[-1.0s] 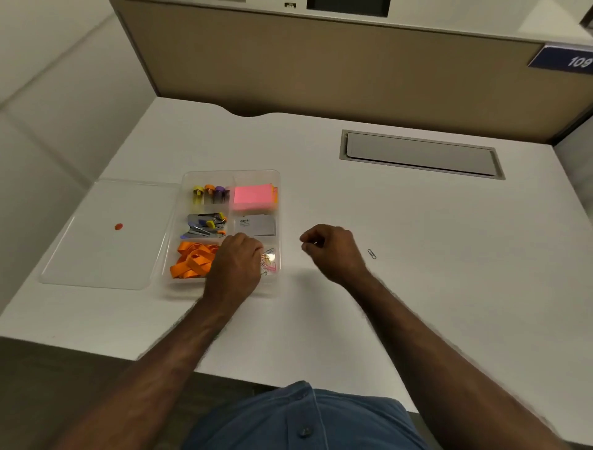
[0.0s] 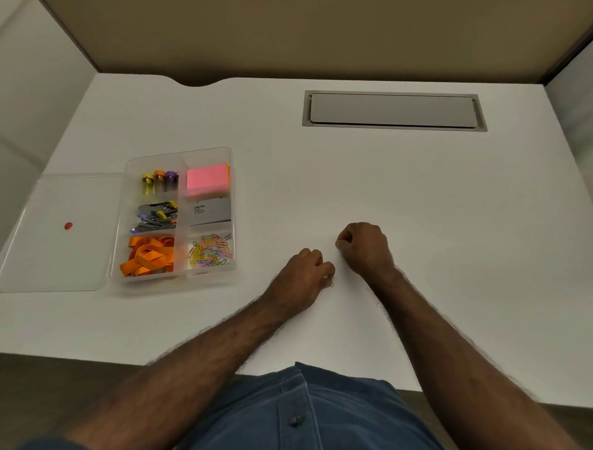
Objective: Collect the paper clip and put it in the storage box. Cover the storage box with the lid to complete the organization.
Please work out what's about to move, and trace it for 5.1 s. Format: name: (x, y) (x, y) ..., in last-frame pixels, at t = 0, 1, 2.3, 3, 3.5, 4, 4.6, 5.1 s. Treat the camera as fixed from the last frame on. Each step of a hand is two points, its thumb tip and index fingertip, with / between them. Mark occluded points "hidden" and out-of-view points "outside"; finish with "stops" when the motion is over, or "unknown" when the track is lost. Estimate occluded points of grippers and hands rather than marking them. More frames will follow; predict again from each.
light-colored paper clip: (331, 281) (225, 245) hidden hidden hidden hidden hidden hidden
clear plastic lid with red dot: (65, 231) (65, 231) (59, 233) (16, 233) (86, 201) (165, 216) (172, 214) (173, 214)
left hand: (323, 279)/(323, 274) (215, 246)/(213, 248) (35, 248)/(1, 242) outside (32, 219)/(20, 218) (115, 234)/(104, 230) (107, 234)/(113, 236) (104, 233)/(110, 251)
right hand: (341, 242)/(340, 246) (233, 245)/(231, 244) (41, 260)/(86, 231) (14, 240)/(40, 218) (101, 190)/(122, 176) (193, 214)/(208, 199) (215, 211)/(223, 206) (226, 213)/(225, 208)

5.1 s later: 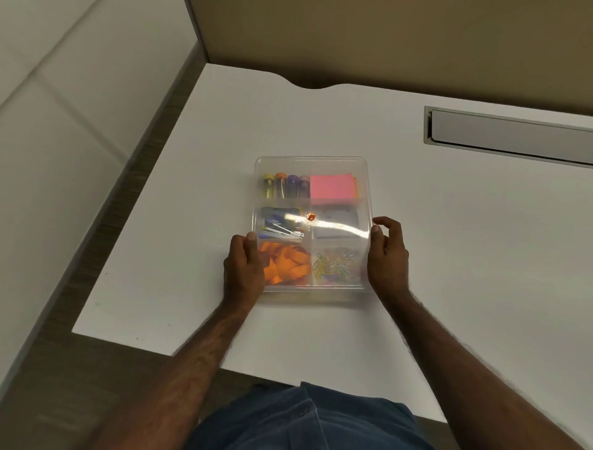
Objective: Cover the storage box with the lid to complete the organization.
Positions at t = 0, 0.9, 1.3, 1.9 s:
left hand: (249, 234)/(249, 253) (262, 148)/(265, 163) (261, 149)/(270, 159) (255, 244)/(251, 252)
right hand: (381, 229)/(376, 223) (364, 156)/(363, 173) (362, 161)/(358, 165) (371, 253)/(368, 252)

